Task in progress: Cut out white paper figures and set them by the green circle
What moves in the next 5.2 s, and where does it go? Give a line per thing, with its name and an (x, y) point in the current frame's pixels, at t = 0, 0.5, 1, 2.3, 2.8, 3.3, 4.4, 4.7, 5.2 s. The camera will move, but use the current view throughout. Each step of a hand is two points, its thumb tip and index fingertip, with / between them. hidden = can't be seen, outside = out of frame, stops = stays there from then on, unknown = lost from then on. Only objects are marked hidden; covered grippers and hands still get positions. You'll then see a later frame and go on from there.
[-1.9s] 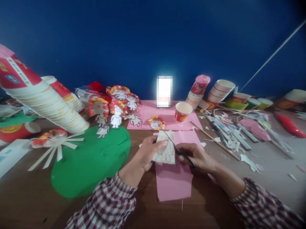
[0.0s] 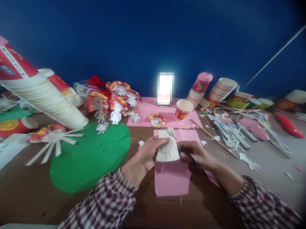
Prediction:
white paper with drawn figure: (167, 145) (167, 145) (167, 146) (169, 145) (169, 146) (169, 145) (164, 138) stops
black-handled scissors: (180, 149) (181, 149) (181, 149) (183, 151) (183, 152) (183, 153) (181, 142) (180, 143) (178, 144)
left hand: (171, 139)/(171, 141) (171, 139)/(171, 141) (171, 139)/(171, 141) (171, 140)/(172, 141) (170, 139)/(171, 141) (171, 138)/(170, 140) (170, 138)/(166, 133) stops
right hand: (179, 154)/(179, 157) (179, 154)/(178, 157) (179, 156)/(180, 158) (175, 155)/(172, 153) (174, 155)/(174, 154) (173, 157)/(170, 152) (177, 146)/(173, 142) (175, 150)/(172, 143) (174, 152)/(171, 145)

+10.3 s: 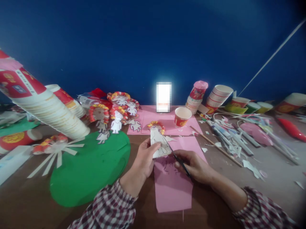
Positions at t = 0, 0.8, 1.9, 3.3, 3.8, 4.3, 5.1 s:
right hand: (172, 164)/(168, 160) (172, 163)/(169, 160) (172, 163)/(170, 163) (171, 162)/(170, 163) (171, 165)/(170, 161) (171, 164)/(174, 164) (171, 164)/(172, 163)

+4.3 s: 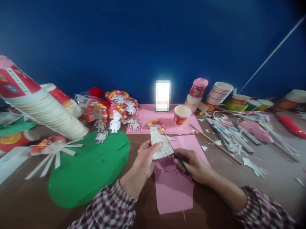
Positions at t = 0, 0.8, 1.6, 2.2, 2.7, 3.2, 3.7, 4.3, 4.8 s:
white paper with drawn figure: (161, 144) (161, 143) (158, 142) (155, 138) (156, 137) stops
black-handled scissors: (175, 156) (175, 156) (178, 150) (175, 154) (176, 153) (175, 157) stops
left hand: (165, 143)/(163, 139) (165, 143)/(163, 139) (162, 141)/(160, 138) (160, 141)/(158, 137) (159, 139)/(156, 136) (161, 141)/(157, 137) stops
right hand: (171, 163)/(173, 163) (171, 163)/(172, 162) (173, 156)/(171, 153) (172, 163)/(170, 160) (173, 161)/(171, 157) (174, 165)/(174, 166) stops

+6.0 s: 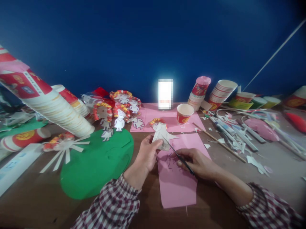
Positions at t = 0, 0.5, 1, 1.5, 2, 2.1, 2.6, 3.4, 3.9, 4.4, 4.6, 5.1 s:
left hand: (165, 140)/(161, 136) (165, 139)/(161, 135) (165, 139)/(162, 136) (165, 139)/(162, 136) (166, 140)/(161, 136) (165, 140)/(160, 136) (165, 141)/(160, 136) (165, 140)/(159, 136) (162, 135)/(161, 134) (152, 127)/(159, 131) stops

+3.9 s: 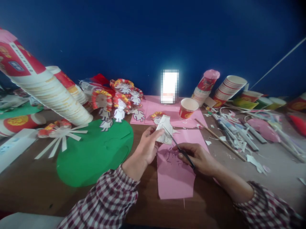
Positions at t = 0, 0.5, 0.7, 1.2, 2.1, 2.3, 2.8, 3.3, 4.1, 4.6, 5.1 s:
left hand: (165, 128)/(163, 128) (154, 120)/(161, 125) (154, 120)/(162, 125) (154, 120)/(163, 124) (170, 134)/(165, 129) (170, 135)/(165, 130) (171, 135)/(166, 129) (171, 135)/(166, 130) stops
right hand: (176, 156)/(173, 153) (176, 156)/(174, 155) (177, 156)/(175, 156) (177, 155)/(176, 156) (177, 155)/(177, 157) (176, 156)/(175, 156) (176, 154)/(175, 156) (176, 155)/(175, 156) (178, 157)/(176, 157) (177, 155)/(179, 158) (176, 154)/(174, 155)

